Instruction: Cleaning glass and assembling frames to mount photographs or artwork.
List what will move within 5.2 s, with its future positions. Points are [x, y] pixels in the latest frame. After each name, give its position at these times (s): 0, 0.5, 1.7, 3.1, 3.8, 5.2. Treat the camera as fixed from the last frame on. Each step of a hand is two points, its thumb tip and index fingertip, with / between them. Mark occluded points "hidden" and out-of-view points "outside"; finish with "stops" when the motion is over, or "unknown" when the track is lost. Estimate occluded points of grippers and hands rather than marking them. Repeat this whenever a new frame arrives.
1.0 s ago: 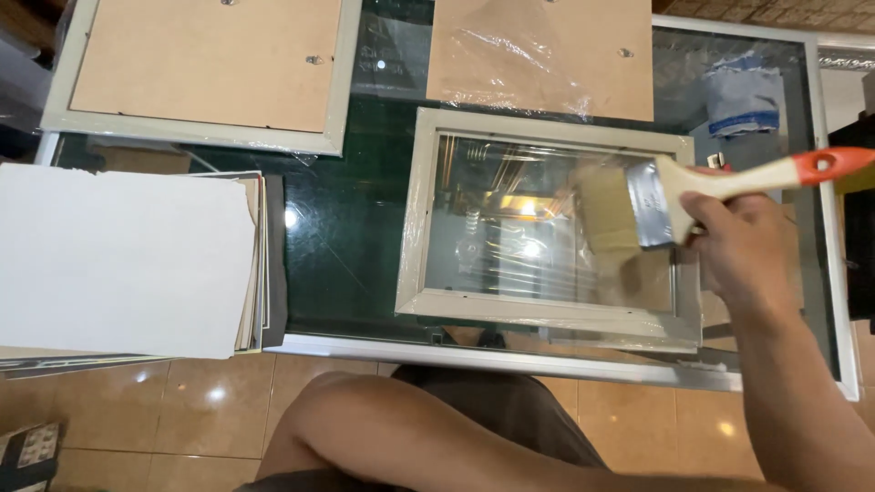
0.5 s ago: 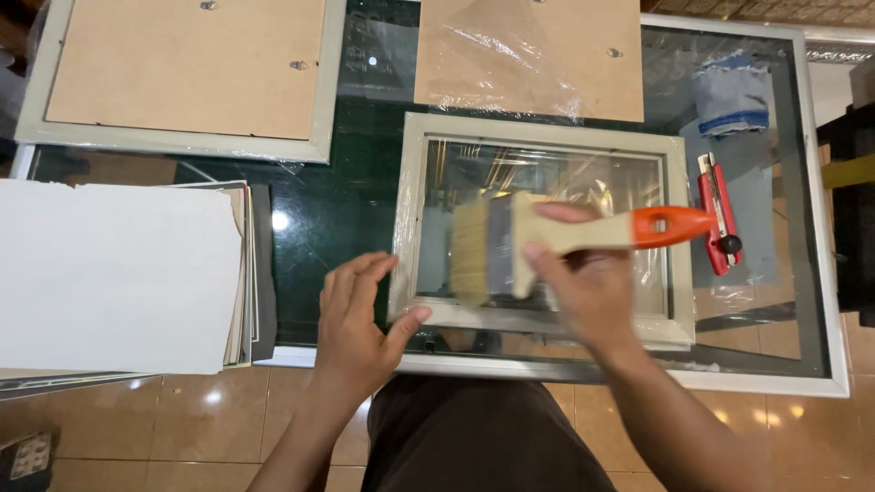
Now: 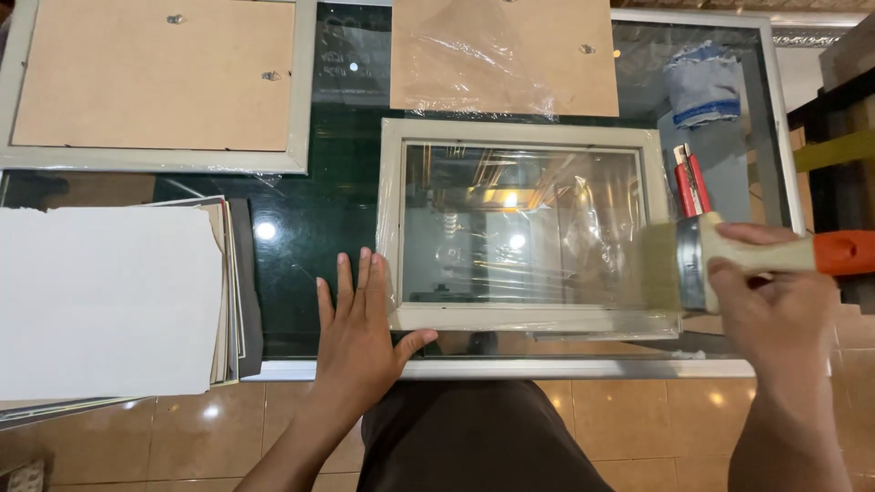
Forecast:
paintbrush with orange-tipped handle: [745, 260] [450, 197] [583, 197] [493, 163] [768, 217] [527, 283]
left hand: [435, 335]/[375, 260] [438, 334]/[369, 256] [446, 334]/[377, 256] [449, 333]/[377, 257] [396, 300]/[316, 230] [354, 416]/[180, 298]
right hand: [718, 262]/[725, 238] [460, 221]/[416, 186] [578, 214]/[562, 178] [476, 170]/[470, 137] [758, 214]/[766, 182] [500, 292]/[488, 252]

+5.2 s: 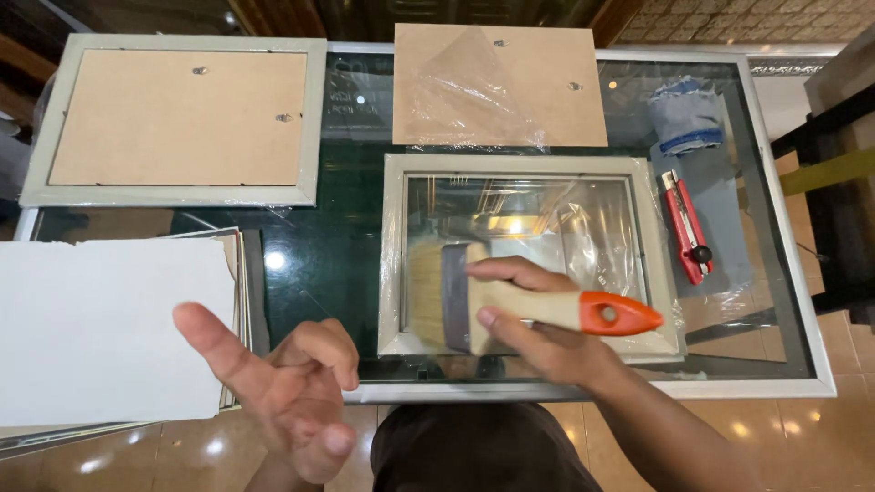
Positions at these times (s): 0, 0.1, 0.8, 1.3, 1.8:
paintbrush with orange-tipped handle: [513, 302] [478, 319] [713, 307] [462, 216] [517, 204]
left hand: [343, 428]/[187, 319] [384, 427]/[218, 323] [356, 355]/[252, 269] [438, 365]/[369, 283] [438, 355]/[376, 280]
right hand: [488, 311]/[475, 272] [459, 326]/[443, 286] [692, 310]/[686, 276] [457, 255]/[426, 201] [500, 226]/[484, 196]

